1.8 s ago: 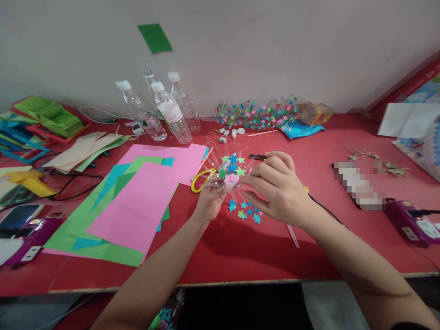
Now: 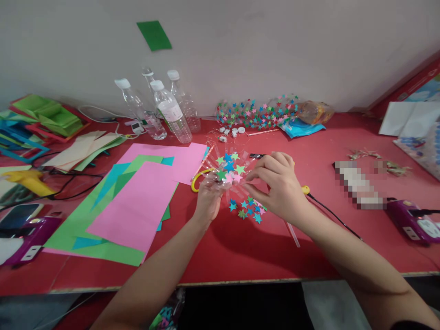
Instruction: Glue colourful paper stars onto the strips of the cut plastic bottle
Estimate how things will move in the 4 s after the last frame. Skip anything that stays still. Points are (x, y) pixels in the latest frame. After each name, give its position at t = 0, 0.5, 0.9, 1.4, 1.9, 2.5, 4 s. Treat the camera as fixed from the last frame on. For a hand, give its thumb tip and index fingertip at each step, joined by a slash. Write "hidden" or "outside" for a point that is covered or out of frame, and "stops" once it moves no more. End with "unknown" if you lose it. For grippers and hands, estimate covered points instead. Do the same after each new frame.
right hand: (245, 181)/(248, 183) (246, 180)/(248, 183) (249, 181)/(246, 180) (252, 179)/(250, 185) (251, 185)/(248, 185) (255, 182)/(254, 187) (244, 191)/(239, 182)

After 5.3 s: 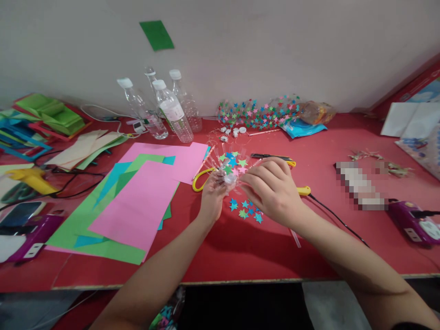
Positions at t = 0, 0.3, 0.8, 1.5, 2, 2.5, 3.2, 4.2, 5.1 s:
right hand: (247, 183)/(243, 182) (245, 186)/(242, 187) (241, 187)/(238, 187) (242, 187)/(238, 190) (242, 187)/(238, 189) (247, 184)/(245, 188) (247, 188)/(240, 188) stops

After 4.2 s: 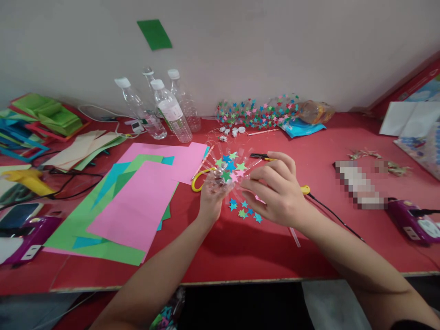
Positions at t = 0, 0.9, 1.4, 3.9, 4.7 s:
left hand: (234, 184)/(225, 173) (232, 186)/(221, 173) (234, 184)/(223, 173) (234, 184)/(221, 178) (234, 184)/(219, 180)
right hand: (245, 189)/(242, 187) (244, 190)/(240, 186) (246, 188)/(243, 189) (239, 193)/(234, 194) (242, 191)/(235, 192)

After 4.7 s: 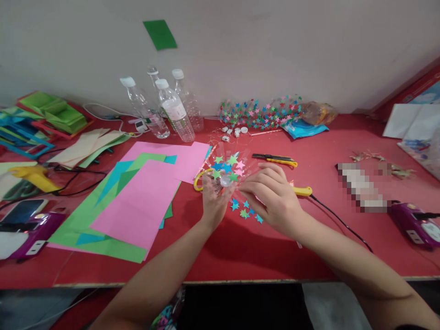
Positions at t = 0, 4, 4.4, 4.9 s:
right hand: (245, 191)/(238, 192) (255, 189)/(253, 189) (257, 185)/(251, 186) (248, 190)/(244, 191)

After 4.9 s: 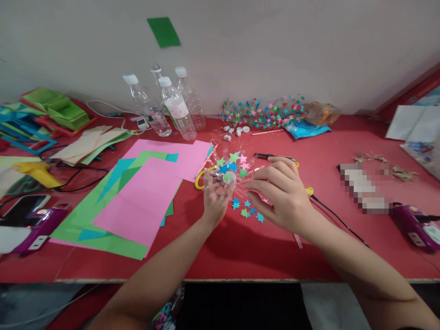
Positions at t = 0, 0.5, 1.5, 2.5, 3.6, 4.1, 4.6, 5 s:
right hand: (251, 189)/(246, 190) (255, 186)/(253, 192) (256, 183)/(252, 191) (252, 186)/(243, 177) (252, 186)/(248, 188) (254, 185)/(249, 186) (250, 190)/(240, 189) (250, 189)/(241, 191)

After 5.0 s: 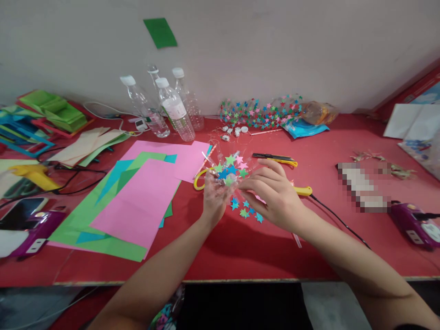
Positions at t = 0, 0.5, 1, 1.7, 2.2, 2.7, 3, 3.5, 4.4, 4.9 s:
right hand: (248, 190)/(239, 192) (247, 188)/(242, 190) (246, 190)/(236, 192) (247, 187)/(245, 192) (248, 189)/(243, 188) (251, 186)/(245, 187) (251, 186)/(249, 189) (269, 180)/(257, 183) (247, 191)/(243, 193) (249, 190)/(239, 185)

